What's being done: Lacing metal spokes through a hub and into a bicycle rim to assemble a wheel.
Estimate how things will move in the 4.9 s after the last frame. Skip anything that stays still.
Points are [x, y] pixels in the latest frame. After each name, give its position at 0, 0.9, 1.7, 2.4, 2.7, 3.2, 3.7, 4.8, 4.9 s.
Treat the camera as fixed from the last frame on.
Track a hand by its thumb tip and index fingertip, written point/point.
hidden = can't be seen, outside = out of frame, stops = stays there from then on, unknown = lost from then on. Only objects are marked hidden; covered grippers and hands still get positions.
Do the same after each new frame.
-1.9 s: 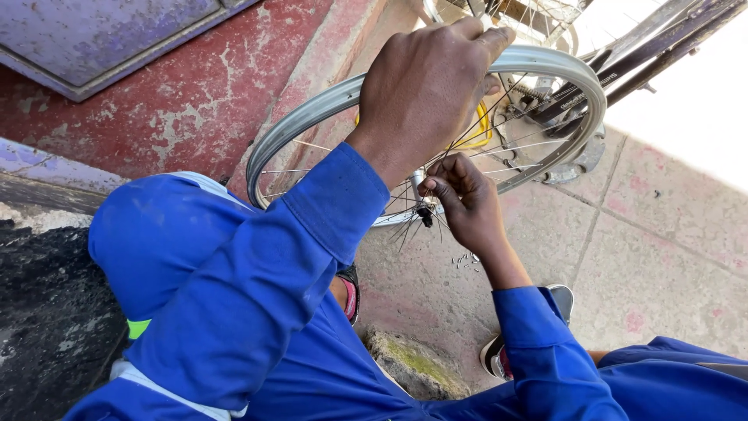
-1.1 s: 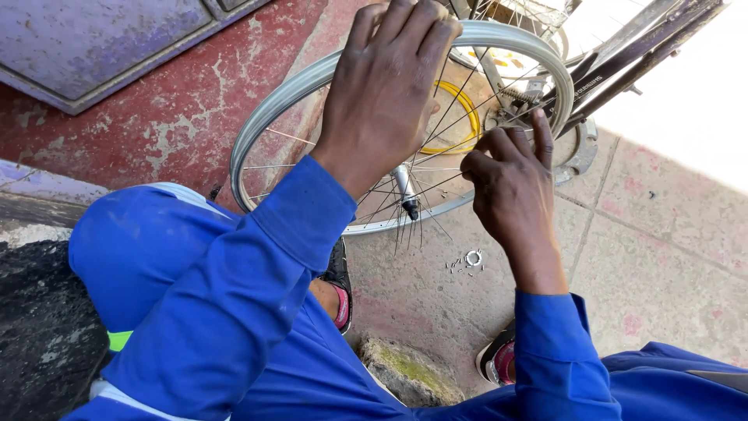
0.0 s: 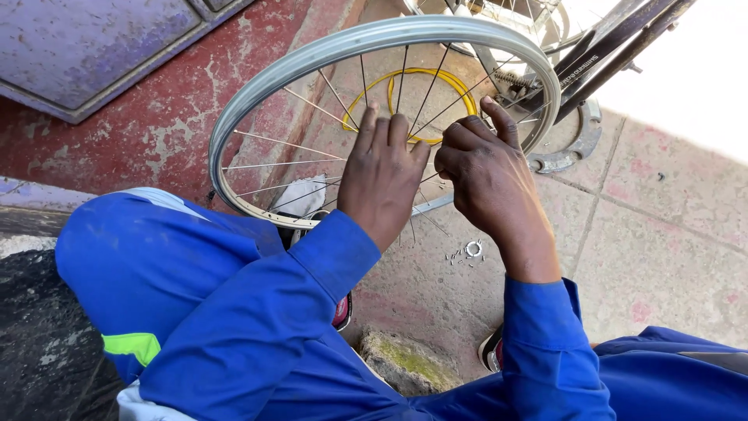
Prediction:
silver bicycle wheel: [386, 134] [381, 133] [383, 132] [384, 136] [381, 138] [386, 141] [394, 145] [409, 155] [408, 154]
black metal spoke: [430, 177] [436, 153] [438, 149] [453, 141] [457, 138] [456, 129] [463, 125] [484, 153] [483, 152]
left hand: [406, 160]/[417, 157] [419, 167]/[417, 166] [422, 159]/[420, 167] [429, 161]/[431, 156] [427, 162]/[428, 163] [439, 172]/[430, 170] [438, 166]/[434, 172] [453, 177]/[453, 177] [455, 176]/[454, 176]
right hand: [462, 165]/[448, 176] [437, 169]/[435, 168] [438, 188]/[435, 187] [463, 131]/[467, 130] [461, 131]/[518, 118] [448, 149]/[461, 149] [450, 145]/[465, 146] [442, 259]/[443, 260] [442, 261]/[444, 261]

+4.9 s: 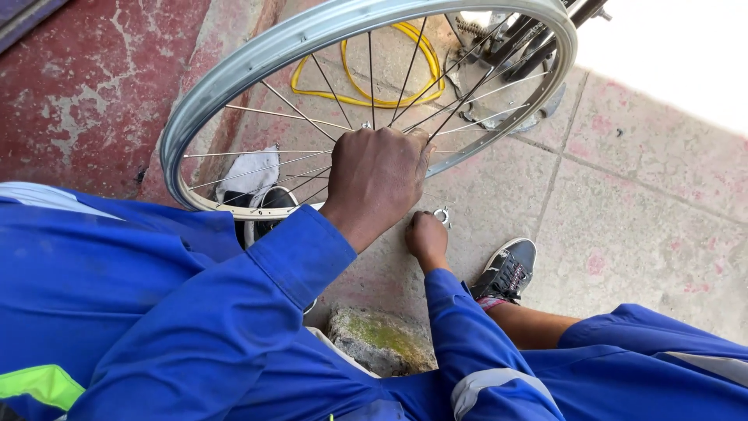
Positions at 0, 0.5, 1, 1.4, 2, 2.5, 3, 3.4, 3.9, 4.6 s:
silver bicycle wheel: [369, 115] [374, 122] [379, 116] [374, 117] [375, 129] [363, 144] [372, 144] [409, 159] [416, 168] [427, 166]
black metal spoke: [456, 109] [460, 112] [466, 115] [460, 104] [456, 109] [466, 107] [472, 117] [470, 105] hidden hidden
left hand: [424, 139]/[423, 139] [425, 143]/[425, 139] [430, 146]/[432, 141] [428, 149]/[420, 156] [442, 140]/[406, 180] [432, 180]/[408, 178] [392, 54]/[385, 20] [395, 158]/[380, 137] [448, 199]/[463, 160] [440, 209]/[466, 158]
right hand: [413, 228]/[415, 228] [421, 237]/[422, 235] [399, 242]/[401, 246] [414, 226]/[411, 227] [467, 131]/[463, 120] [425, 138]/[431, 153] [412, 141]/[417, 168] [423, 146]/[447, 164] [435, 143]/[453, 163] [437, 146]/[459, 163]

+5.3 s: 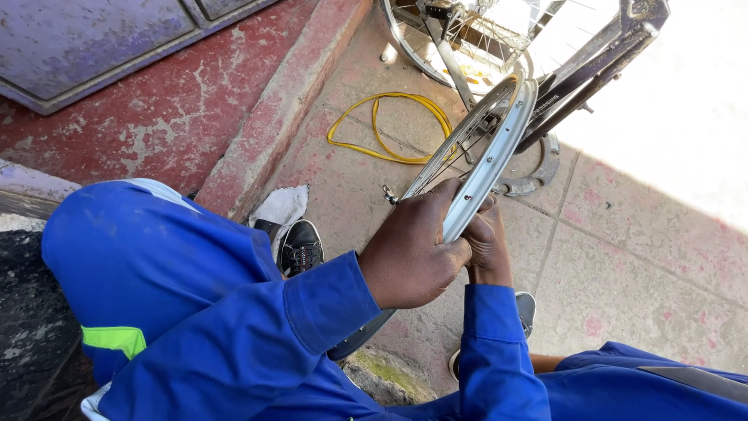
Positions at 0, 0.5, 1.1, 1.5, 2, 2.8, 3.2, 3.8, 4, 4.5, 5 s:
silver bicycle wheel: [442, 205] [440, 205] [435, 213] [434, 214] [435, 219] [440, 217] [441, 222] stops
small metal spoke nipple: hidden hidden hidden hidden hidden [505, 213] [497, 221] [501, 224] stops
left hand: [453, 242]/[476, 206] [471, 243]/[482, 216] [466, 245]/[482, 218] [477, 242]/[483, 211] [472, 262]/[477, 226] [493, 268]/[491, 222] [493, 276]/[492, 228] [499, 280]/[495, 231] stops
right hand: [458, 178]/[465, 186] [470, 175]/[471, 177] [504, 198]/[503, 181] [520, 172]/[508, 175] [573, 124]/[578, 116] [512, 223]/[506, 210] [505, 228]/[500, 217] [503, 232]/[499, 226] [505, 232]/[499, 227] [505, 234]/[500, 231] [503, 238]/[498, 233]

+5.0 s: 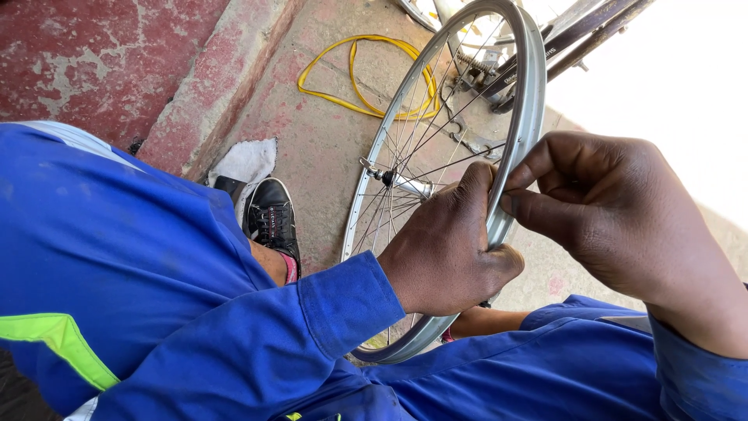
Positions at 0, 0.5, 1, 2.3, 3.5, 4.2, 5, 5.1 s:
silver bicycle wheel: [435, 187] [431, 182] [428, 179] [427, 180] [429, 181] [430, 180] [424, 170] [427, 169]
black metal spoke: [456, 161] [457, 174] hidden hidden [482, 175] [482, 173] hidden hidden
left hand: [498, 256]/[494, 198] [476, 217]/[511, 199] [502, 194]/[509, 187] [498, 196]/[512, 195] [494, 201]/[510, 199] [491, 197]/[511, 194] [504, 191]/[503, 176] [504, 192]/[496, 184]
right hand: [505, 205]/[501, 199] [514, 206]/[518, 206] [522, 197]/[522, 196] [508, 198]/[513, 200] [502, 199]/[507, 206] [505, 204]/[513, 203] [514, 192]/[554, 174] [512, 193]/[547, 171]

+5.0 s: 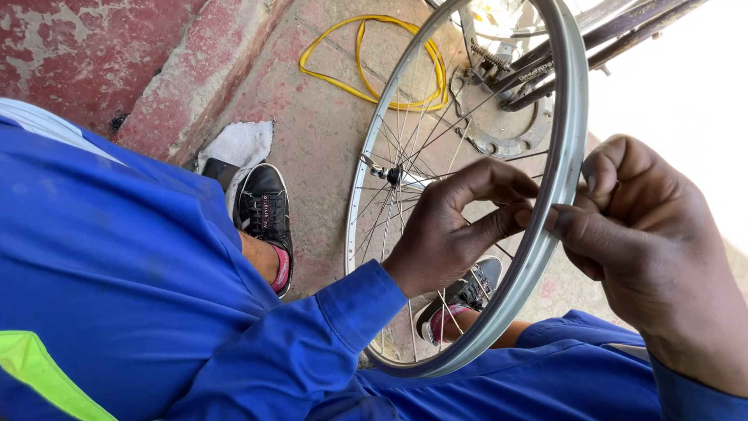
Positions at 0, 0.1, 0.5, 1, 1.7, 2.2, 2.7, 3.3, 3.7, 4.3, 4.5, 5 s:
silver bicycle wheel: [446, 182] [450, 182] [452, 187] [444, 179] [463, 184] [465, 188] [459, 185] [436, 183] stops
small metal spoke nipple: hidden hidden hidden hidden hidden [509, 192] [485, 169] [448, 155] stops
left hand: [535, 214]/[535, 196] [536, 215]/[527, 205] [548, 223]/[548, 210] [540, 216]/[535, 204] [523, 208]/[536, 208] [514, 194]/[520, 190] [499, 183]/[491, 169] [475, 179]/[484, 177] [484, 186]/[462, 159] [478, 184]/[473, 167] [486, 182]/[491, 182] [484, 182]/[489, 183]
right hand: [547, 216]/[597, 202] [547, 219]/[589, 198] [556, 222]/[591, 218] [574, 208]/[597, 202] [579, 195]/[572, 219] [501, 212]/[481, 216] [483, 183]/[480, 184] [449, 166]/[471, 186] [449, 163]/[466, 185] [450, 170]/[468, 182] [453, 167]/[470, 183] [460, 177]/[465, 177]

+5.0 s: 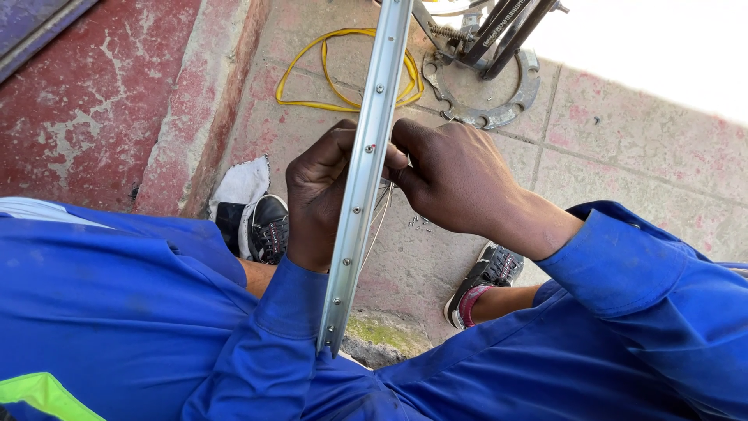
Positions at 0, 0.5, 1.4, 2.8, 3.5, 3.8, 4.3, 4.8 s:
silver bicycle wheel: [366, 173] [368, 174] [353, 174] [326, 166] [323, 169] [315, 169] [321, 175] [342, 174]
small metal spoke nipple: [369, 149] [372, 147] [349, 140] [292, 99] [306, 107] [296, 120] [308, 140] [338, 181]
left hand: [385, 161]/[393, 161] [373, 158]/[379, 150] [368, 155]/[352, 141] [283, 121]/[315, 92] [314, 138]/[309, 109] [310, 145]/[311, 131] [269, 128]/[319, 132] [355, 208]/[357, 177]
right hand: [399, 161]/[407, 160] [390, 159]/[405, 159] [371, 151]/[403, 160] [332, 128]/[349, 137] [327, 126]/[350, 137] [333, 142]/[355, 139] [321, 124]/[335, 145] [358, 122]/[367, 138]

